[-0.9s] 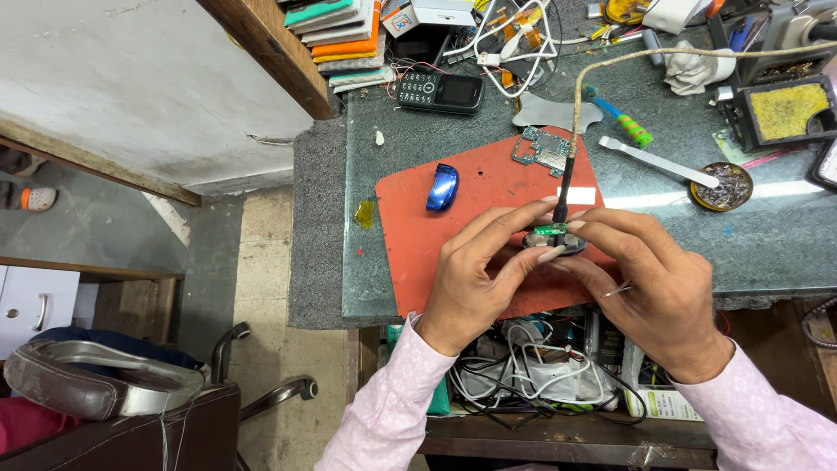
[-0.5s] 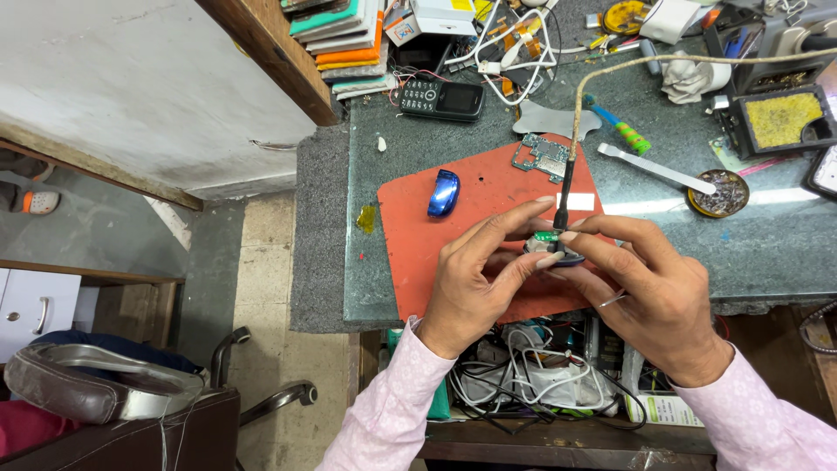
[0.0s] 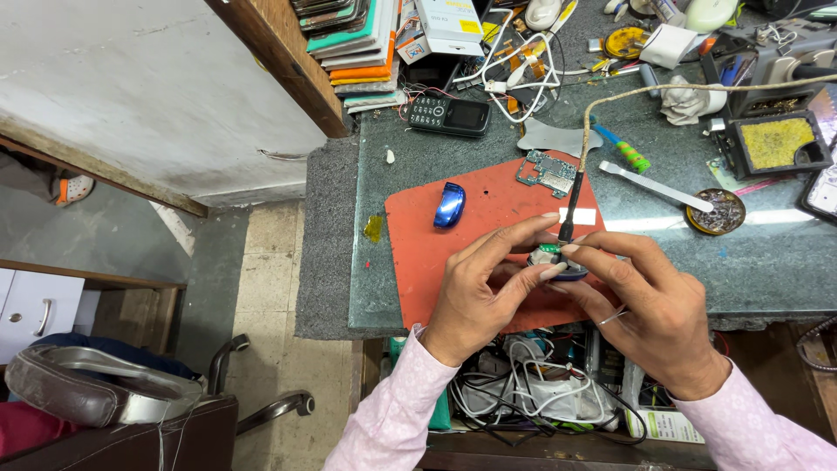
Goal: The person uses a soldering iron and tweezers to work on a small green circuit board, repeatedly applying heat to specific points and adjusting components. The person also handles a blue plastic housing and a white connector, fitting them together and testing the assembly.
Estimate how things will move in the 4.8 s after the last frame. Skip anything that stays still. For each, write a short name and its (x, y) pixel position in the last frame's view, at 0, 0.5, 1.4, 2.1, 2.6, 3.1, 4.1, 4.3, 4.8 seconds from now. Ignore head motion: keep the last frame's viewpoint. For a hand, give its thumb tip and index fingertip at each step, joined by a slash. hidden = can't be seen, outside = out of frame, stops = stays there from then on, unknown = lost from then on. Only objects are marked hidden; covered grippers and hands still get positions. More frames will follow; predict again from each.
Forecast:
earbud case with green circuit board: (556, 262) (557, 264) (562, 276) (560, 292) (557, 298) (547, 263) stops
beige charging cable with black plug: (608, 98) (611, 98) (621, 93) (609, 105) (599, 110) (571, 103) (590, 120) (579, 125) (573, 127)
metal tweezers: (612, 317) (615, 319) (628, 339) (641, 348) (636, 345) (635, 315) (631, 261) (666, 263) (691, 276)
left hand: (550, 269)/(550, 215) (553, 267)/(554, 224) (541, 280)/(564, 250) (535, 293)/(573, 250) (541, 314)/(575, 244) (546, 293)/(556, 225) (555, 292)/(558, 238) (555, 292)/(557, 236) (559, 288)/(546, 233)
right hand: (572, 287)/(575, 247) (568, 289)/(575, 248) (573, 297)/(582, 263) (571, 310)/(582, 275) (572, 306)/(581, 276) (600, 266)/(599, 231) (601, 246)/(604, 210) (636, 233)/(625, 209) (680, 236)/(630, 246)

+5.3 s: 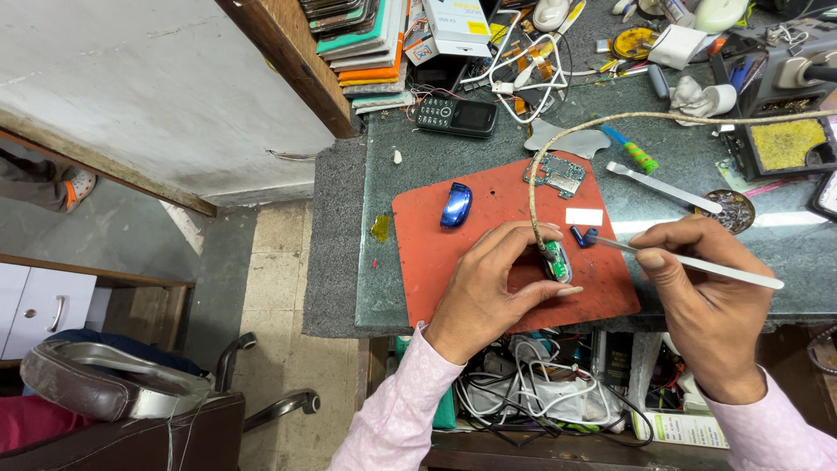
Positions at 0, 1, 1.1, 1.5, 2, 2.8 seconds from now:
metal tweezers: (688, 262) (706, 238) (705, 240) (684, 252) (671, 259) (657, 264)
right hand: (641, 250)/(643, 248) (665, 243)/(678, 236) (663, 243)/(676, 236) (644, 254)/(665, 246) (629, 260)/(646, 252) (617, 267)/(635, 254)

